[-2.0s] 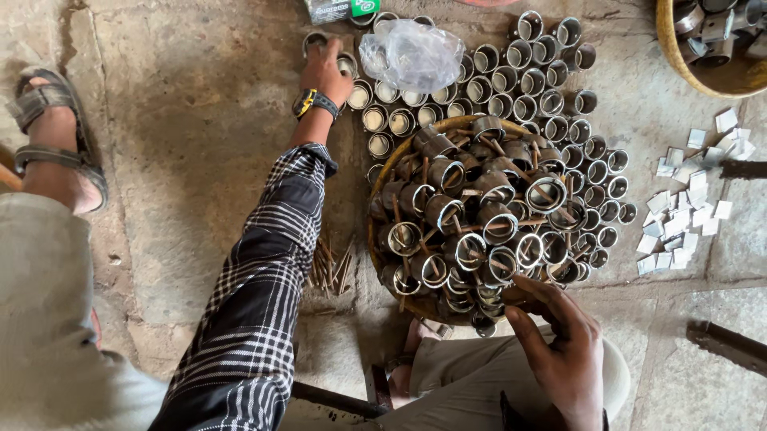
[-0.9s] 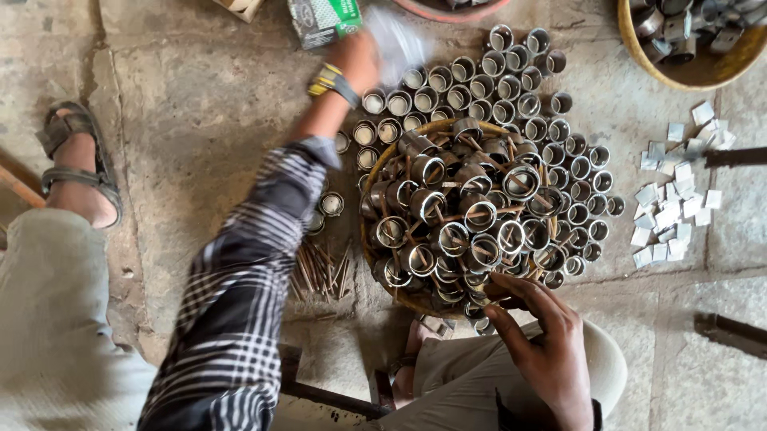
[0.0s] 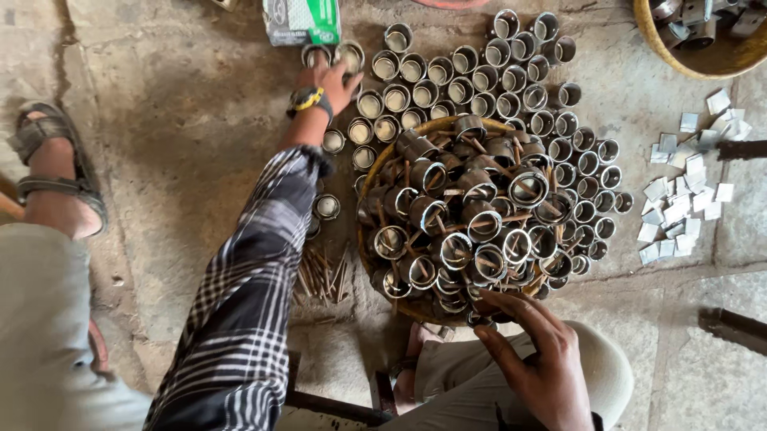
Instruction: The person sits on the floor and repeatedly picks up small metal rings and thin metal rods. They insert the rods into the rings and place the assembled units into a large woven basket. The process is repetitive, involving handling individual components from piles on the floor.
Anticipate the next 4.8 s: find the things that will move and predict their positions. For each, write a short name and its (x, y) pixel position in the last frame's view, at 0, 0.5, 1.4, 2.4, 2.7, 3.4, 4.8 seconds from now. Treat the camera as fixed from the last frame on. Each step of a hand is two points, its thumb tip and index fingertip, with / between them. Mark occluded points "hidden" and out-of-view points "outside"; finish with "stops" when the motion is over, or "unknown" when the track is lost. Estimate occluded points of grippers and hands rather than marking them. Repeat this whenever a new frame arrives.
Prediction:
small metal ring: (316, 57) (279, 162) (292, 227) (242, 221) (250, 215) (327, 360) (357, 371)
small metal ring: (349, 56) (305, 164) (291, 246) stops
thin metal rod: hidden hidden hidden (380, 335) (383, 346) (445, 349) (468, 347)
left hand: (358, 76)/(347, 59) (327, 158)/(309, 156) (289, 242)/(288, 228) (243, 218)/(235, 218) (255, 216)/(237, 211) (370, 367)/(359, 331) (381, 411)/(381, 360)
right hand: (480, 327)/(487, 292) (490, 369)/(500, 331) (337, 266)/(350, 260) (415, 334)/(414, 328) (423, 358)/(423, 347) (461, 361)/(456, 336) (496, 351)/(489, 334)

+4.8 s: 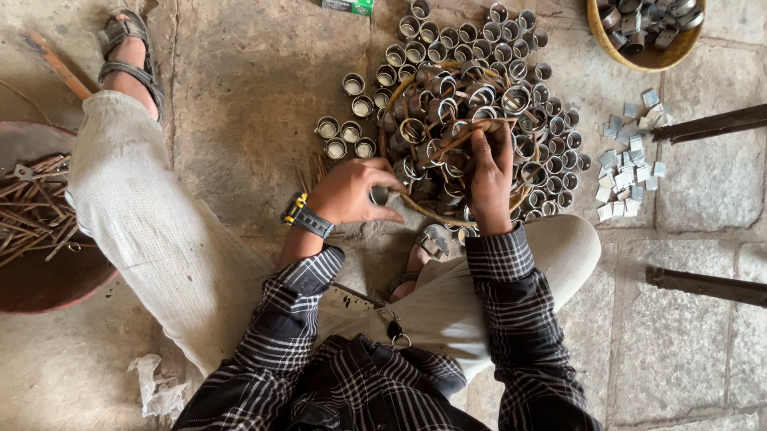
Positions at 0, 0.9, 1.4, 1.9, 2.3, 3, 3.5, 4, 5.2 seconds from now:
small metal ring: (381, 192) (373, 134) (373, 129) (393, 138) (394, 142) (400, 147) (465, 121) (462, 97) hidden
thin metal rod: (461, 135) (425, 149) (402, 153) (402, 156) (400, 158) (394, 141) (467, 122) (464, 97) hidden
left hand: (400, 220)/(398, 188) (369, 137)/(369, 132) (381, 148)/(373, 135) (397, 162)/(391, 144) (393, 164)/(389, 143) (396, 168)/(398, 157) (404, 158)/(381, 99) (358, 134)/(334, 90) (333, 154)/(330, 139)
right hand: (480, 130)/(475, 124) (435, 154)/(425, 138) (419, 169)/(412, 152) (418, 167)/(412, 152) (415, 181)/(413, 159) (411, 166)/(416, 153) (482, 125)/(473, 119) (473, 85)/(468, 78) (354, 196)/(360, 189)

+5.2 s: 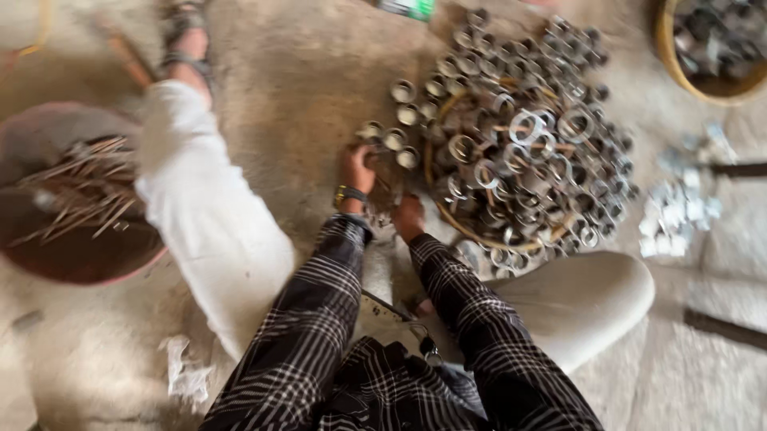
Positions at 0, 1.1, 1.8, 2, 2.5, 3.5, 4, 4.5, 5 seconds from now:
small metal ring: (363, 146) (368, 111) (391, 110) (400, 116) (422, 132) (470, 167) (623, 137) (568, 154) hidden
thin metal rod: hidden (416, 163) (421, 162) (427, 164) (441, 170) (463, 151) (630, 120) (569, 149) hidden
left hand: (371, 156)/(370, 141) (364, 108)/(364, 108) (403, 132)/(392, 118) (408, 141)/(398, 124) (415, 153)/(422, 138) (459, 191)/(468, 178) (436, 139)/(410, 76) (396, 123)/(389, 98) (372, 150)/(370, 133)
right hand: (387, 200)/(393, 193) (437, 201)/(429, 199) (442, 204)/(440, 193) (447, 198)/(447, 191) (459, 195)/(457, 188) (484, 176)/(483, 167) (626, 143)/(633, 144) (568, 158)/(574, 166) (466, 212)/(455, 205)

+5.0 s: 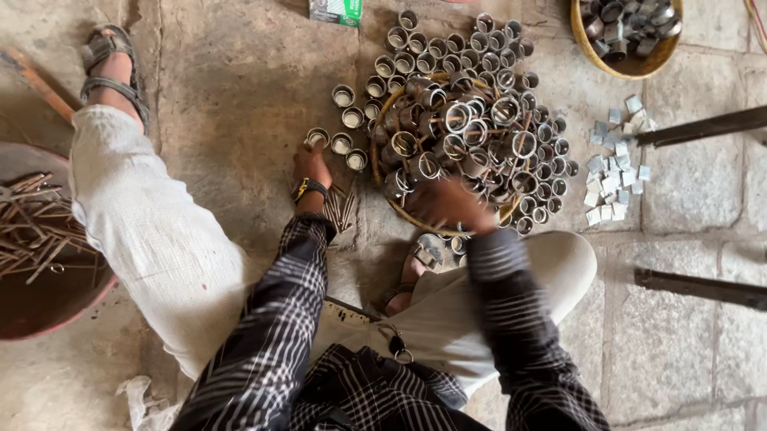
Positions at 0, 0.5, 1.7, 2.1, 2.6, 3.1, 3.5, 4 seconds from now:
small metal ring: (318, 139) (304, 133) (353, 137) (368, 137) (400, 147) (395, 148) stops
thin metal rod: hidden (353, 190) (408, 170) (393, 168) (406, 163) (401, 164) stops
left hand: (328, 159)/(323, 143) (308, 146)/(302, 136) (338, 132)/(348, 129) (365, 151)/(358, 138) (396, 166)/(397, 153) (390, 165)/(394, 152) stops
right hand: (425, 205)/(414, 200) (340, 205)/(347, 202) (415, 173)/(407, 169) (407, 179)/(402, 172) (413, 172)/(412, 165) (413, 190)/(408, 167) stops

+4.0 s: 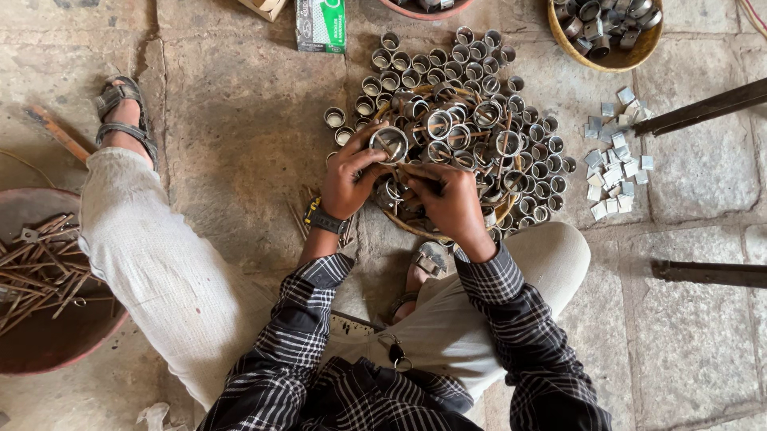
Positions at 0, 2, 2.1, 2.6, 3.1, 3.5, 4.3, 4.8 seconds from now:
small metal ring: (339, 154) (339, 154) (330, 157) (295, 138) (284, 141) (307, 151) (319, 146) (326, 149)
thin metal rod: hidden hidden hidden (351, 193) (355, 203) (397, 188) (377, 178) (380, 177)
left hand: (387, 165)/(388, 153) (328, 174)/(330, 164) (324, 172)/(327, 162) (307, 150)/(299, 147) (301, 143)/(291, 129) (330, 148)/(316, 127) (347, 155)/(340, 133) (358, 158)/(351, 142)
right hand: (409, 182)/(405, 166) (381, 235)/(374, 230) (364, 266)/(363, 263) (352, 207)/(350, 197) (357, 216)/(360, 215) (408, 198)/(400, 191) (403, 211)/(393, 199) (408, 206)/(402, 198)

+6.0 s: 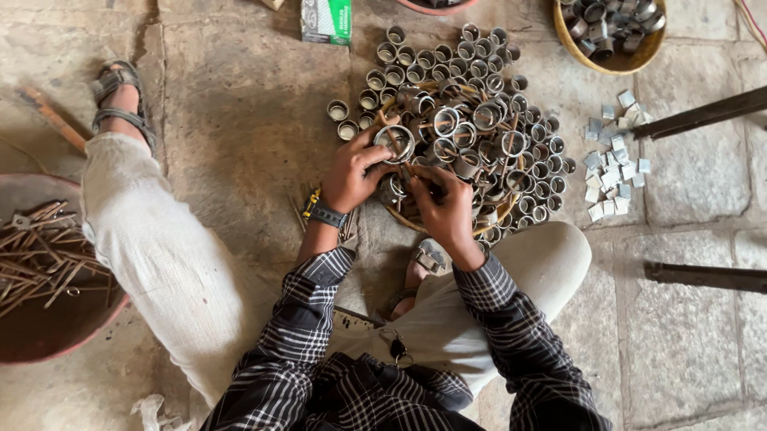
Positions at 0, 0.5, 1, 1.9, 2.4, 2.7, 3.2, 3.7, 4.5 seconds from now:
small metal ring: (393, 144) (406, 156) (494, 126) hidden hidden hidden hidden hidden hidden
small metal ring: hidden hidden hidden (352, 166) (322, 145) (291, 135) (300, 133) (325, 125) (358, 137)
thin metal rod: (392, 139) (400, 143) (498, 129) hidden hidden hidden hidden hidden hidden
thin metal rod: hidden hidden hidden hidden (362, 205) (358, 204) (356, 176) (375, 164) (381, 171)
left hand: (394, 165)/(394, 152) (397, 177)/(404, 162) (397, 152)/(367, 102) (346, 171)/(334, 169) (330, 143)/(318, 144) (303, 137)/(292, 136) (289, 134)/(293, 131) (334, 140)/(320, 136) (368, 163)/(351, 150)
right hand: (417, 181)/(416, 169) (424, 173)/(430, 160) (504, 137)/(505, 130) (377, 235)/(375, 233) (342, 220)/(351, 218) (339, 225)/(349, 224) (348, 183)/(358, 177) (402, 184)/(399, 182) (393, 189)/(397, 182)

